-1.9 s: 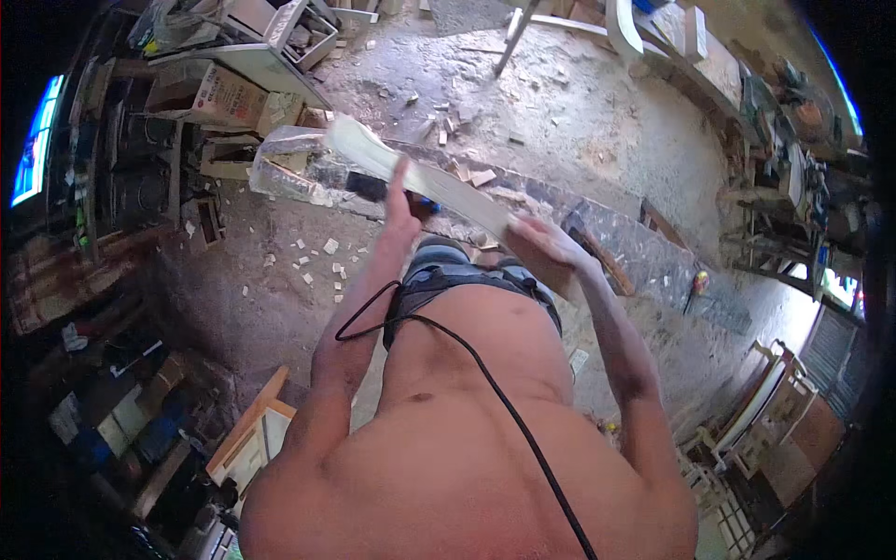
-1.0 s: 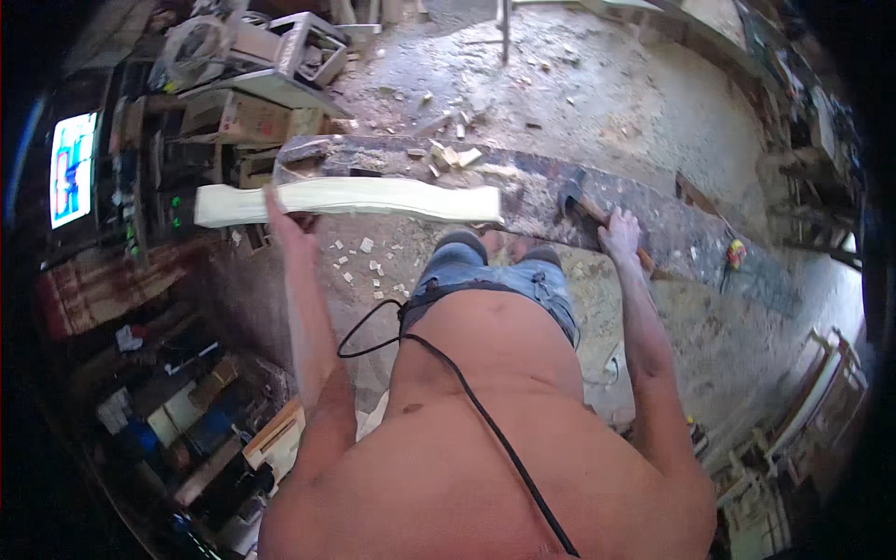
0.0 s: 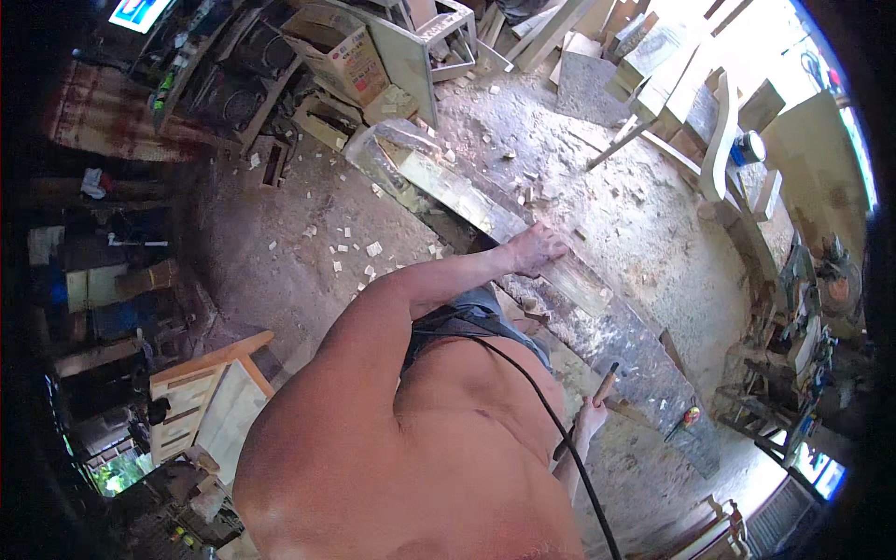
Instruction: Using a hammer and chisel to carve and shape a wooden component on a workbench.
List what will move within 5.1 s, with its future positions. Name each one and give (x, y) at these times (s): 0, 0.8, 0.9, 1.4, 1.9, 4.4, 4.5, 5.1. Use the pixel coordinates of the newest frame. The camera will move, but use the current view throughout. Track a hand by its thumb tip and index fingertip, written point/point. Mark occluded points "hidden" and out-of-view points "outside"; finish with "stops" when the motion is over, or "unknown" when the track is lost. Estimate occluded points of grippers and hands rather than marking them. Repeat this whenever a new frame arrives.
curved pale wooden piece: (518, 235) (501, 226) (503, 223) (506, 223) (503, 214) (481, 220) stops
wooden-handled claw hammer: (596, 400) (598, 313) (596, 310) (591, 323) (588, 325) (457, 281) (443, 265) (473, 278)
blue-handled wide chisel: (486, 240) (475, 246) (477, 246) (467, 300) (469, 298) (418, 177) (413, 184) (402, 167)
left hand: (543, 265)/(559, 250) (477, 265)/(483, 247) (479, 264)/(485, 248) (493, 314)/(504, 302) (515, 309)/(509, 298) (477, 193)/(469, 189) (470, 193)/(465, 189) (461, 174)/(451, 171)
right hand: (586, 395)/(587, 403) (594, 290)/(595, 290) (594, 284)/(594, 286) (590, 299)/(590, 307) (587, 303)/(591, 308) (519, 300)/(527, 309) (494, 290)/(506, 298) (498, 266)/(503, 275)

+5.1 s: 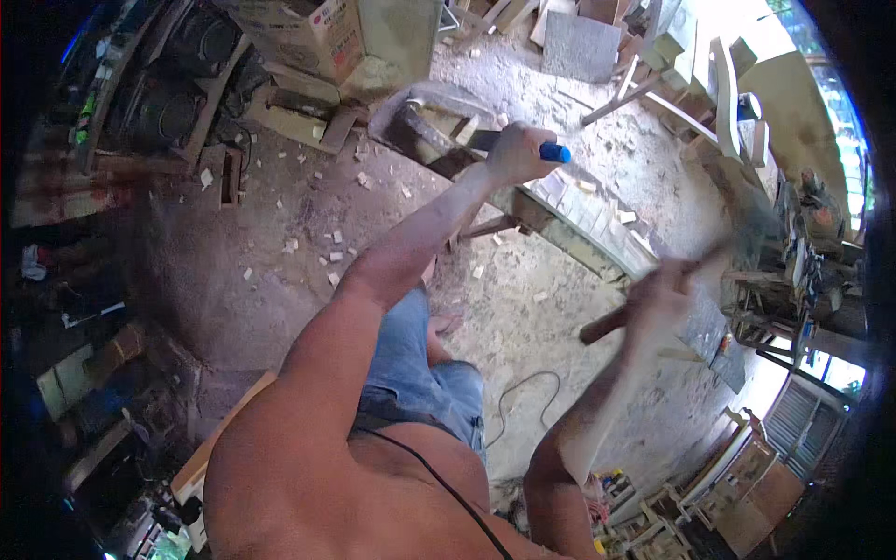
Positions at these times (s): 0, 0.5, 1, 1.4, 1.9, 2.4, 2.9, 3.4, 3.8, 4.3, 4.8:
wooden-handled claw hammer: (672, 280) (669, 277) (623, 313) (583, 361) (734, 340) (668, 278) (590, 196) (572, 214) (723, 273) (750, 257) (717, 197)
blue-handled wide chisel: (521, 146) (514, 141) (429, 86) (566, 164) (547, 145) (559, 148) (540, 139) (536, 136) (536, 126) (530, 113) (528, 111)
left hand: (568, 152)/(549, 148) (554, 152)/(544, 145) (472, 73)/(469, 64) (603, 189)/(597, 186) (586, 162)/(581, 155) (590, 168)/(584, 160) (581, 154)/(577, 146) (582, 156)/(575, 150) (574, 138)/(568, 133) (575, 124)/(562, 117) (571, 119)/(559, 113)
right hand: (672, 261)/(663, 266) (646, 254)/(636, 263) (609, 306)/(617, 302) (579, 347)/(577, 363) (763, 306)/(748, 321) (656, 259)/(649, 267) (645, 228)/(641, 231) (584, 229)/(584, 234) (714, 251)/(705, 247) (734, 229)/(728, 225) (693, 180)/(682, 184)

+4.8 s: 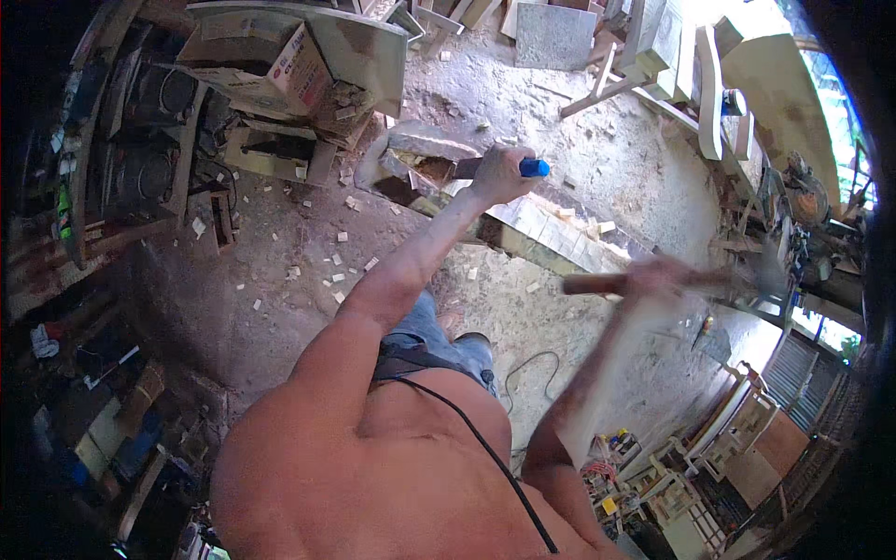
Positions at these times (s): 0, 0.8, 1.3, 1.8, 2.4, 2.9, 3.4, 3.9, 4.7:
curved pale wooden piece: (539, 224) (539, 224) (539, 224) (539, 224) (539, 224) (539, 224) (539, 224) (582, 269) (564, 289)
wooden-handled claw hammer: (669, 281) (603, 283) (714, 358) (537, 256) (577, 308) (625, 355) (662, 300) (682, 341) (682, 341)
blue-handled wide chisel: (500, 168) (453, 139) (500, 190) (483, 194) (428, 148) (380, 264) (437, 410) (450, 393) (531, 265)
left hand: (542, 173)/(530, 165) (487, 123)/(477, 126) (539, 194)/(532, 191) (528, 201)/(522, 194) (456, 125)/(447, 135) (407, 253)/(394, 253) (444, 386)/(443, 397) (462, 372)/(456, 380) (560, 259)/(528, 268)
right hand: (652, 257)/(641, 260) (583, 268)/(581, 280) (727, 330)/(716, 338) (557, 266)/(566, 259) (562, 299)/(565, 303) (623, 341)/(619, 347) (630, 283)/(643, 269) (617, 299)/(616, 269) (610, 336)/(597, 320)

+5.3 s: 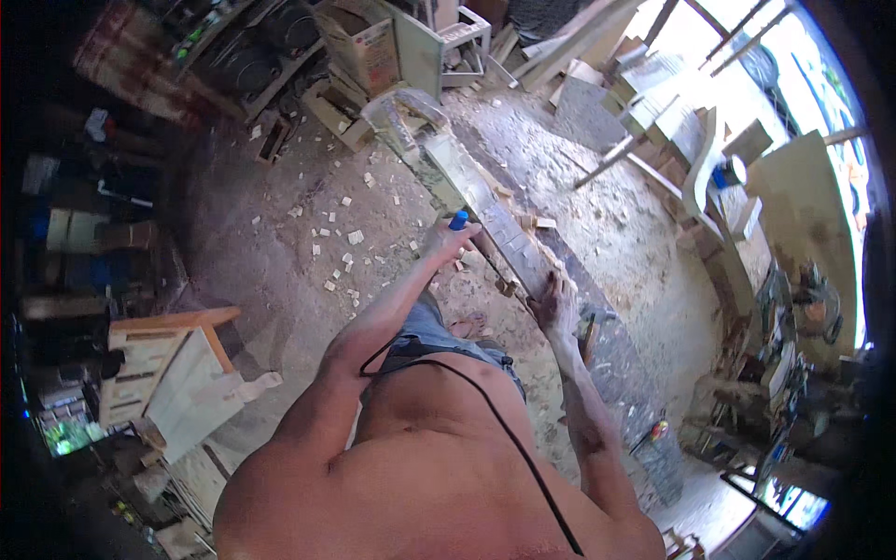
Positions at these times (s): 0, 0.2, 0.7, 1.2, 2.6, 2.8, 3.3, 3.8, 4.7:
curved pale wooden piece: (493, 217) (497, 206) (485, 196) stops
wooden-handled claw hammer: (588, 340) (588, 340) (588, 340) (585, 362) (569, 203) (454, 186) (420, 129) (447, 144) (446, 123)
blue-handled wide chisel: (452, 232) (433, 236) (444, 229) (472, 157) (457, 134) (455, 148) (455, 127) (454, 138) (449, 126)
left hand: (482, 227)/(472, 239) (462, 228)/(450, 232) (478, 242)/(466, 235) (505, 185)/(494, 171) (488, 144)/(482, 141) (482, 149)/(477, 144) (479, 136)/(475, 133) (472, 142)/(468, 138) (480, 130)/(475, 121)
right hand: (533, 301)/(557, 276) (526, 283)/(552, 258) (535, 271)/(559, 251) (582, 365)/(591, 368) (553, 215)/(546, 223) (488, 216)/(492, 224) (479, 154)/(487, 168) (480, 184)/(485, 196) (509, 154)/(511, 165)

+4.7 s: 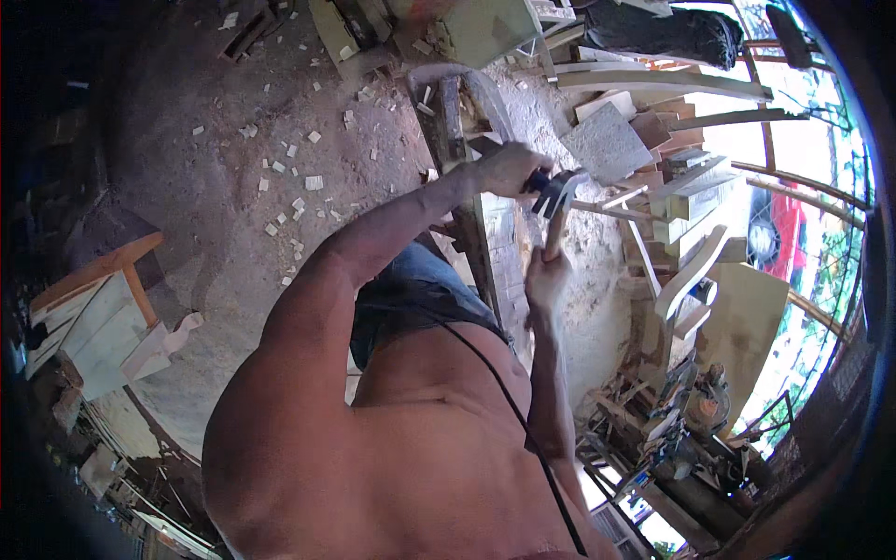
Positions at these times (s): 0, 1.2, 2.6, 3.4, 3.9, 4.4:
wooden-handled claw hammer: (552, 241) (637, 308) (573, 220) (735, 305) (721, 293) (602, 311)
blue-handled wide chisel: (512, 167) (544, 173) (525, 159) (533, 143) (528, 142) (466, 67)
left hand: (547, 198)/(546, 181) (581, 191)/(577, 187) (563, 171)/(557, 163) (564, 153)/(554, 146) (556, 153)/(551, 144) (500, 53)/(483, 60)
right hand: (566, 247)/(561, 257) (625, 293)/(621, 311) (574, 238)/(576, 246) (739, 273)/(733, 268) (711, 254)/(699, 256) (589, 311)/(585, 324)

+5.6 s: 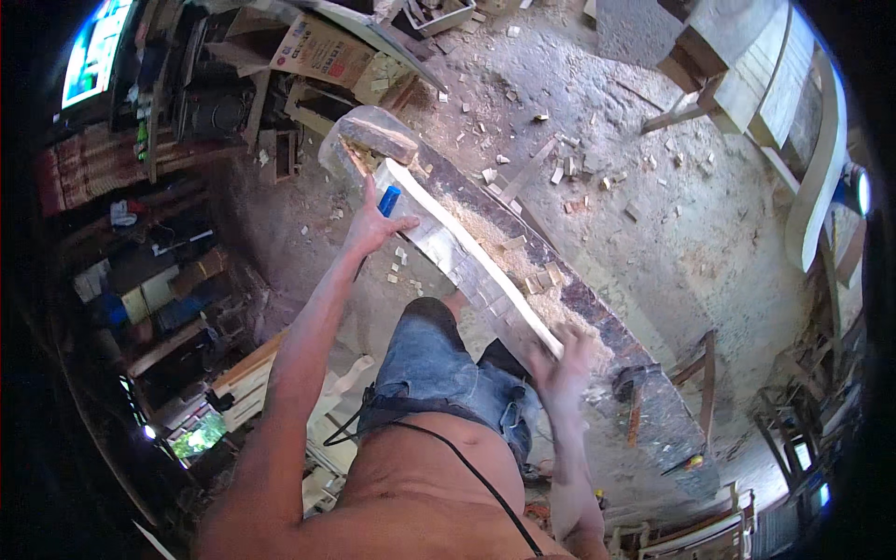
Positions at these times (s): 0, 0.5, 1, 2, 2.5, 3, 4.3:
curved pale wooden piece: (462, 255) (455, 246) (583, 379) (524, 301) (514, 268) (497, 247) (490, 242)
blue-handled wide chisel: (381, 217) (400, 228) (408, 309) (389, 288) (324, 234) (372, 332) (411, 337)
left hand: (416, 223)/(364, 177) (431, 229)/(376, 187) (430, 320)/(428, 304) (410, 313)/(415, 280) (344, 233)/(342, 231) (387, 331)/(383, 330) (421, 315)/(423, 323)
right hand: (538, 350)/(566, 327) (501, 323)/(524, 294) (549, 387)/(578, 383) (609, 327)/(615, 298) (562, 369)/(588, 351) (550, 329)/(565, 317) (677, 396)/(685, 397)

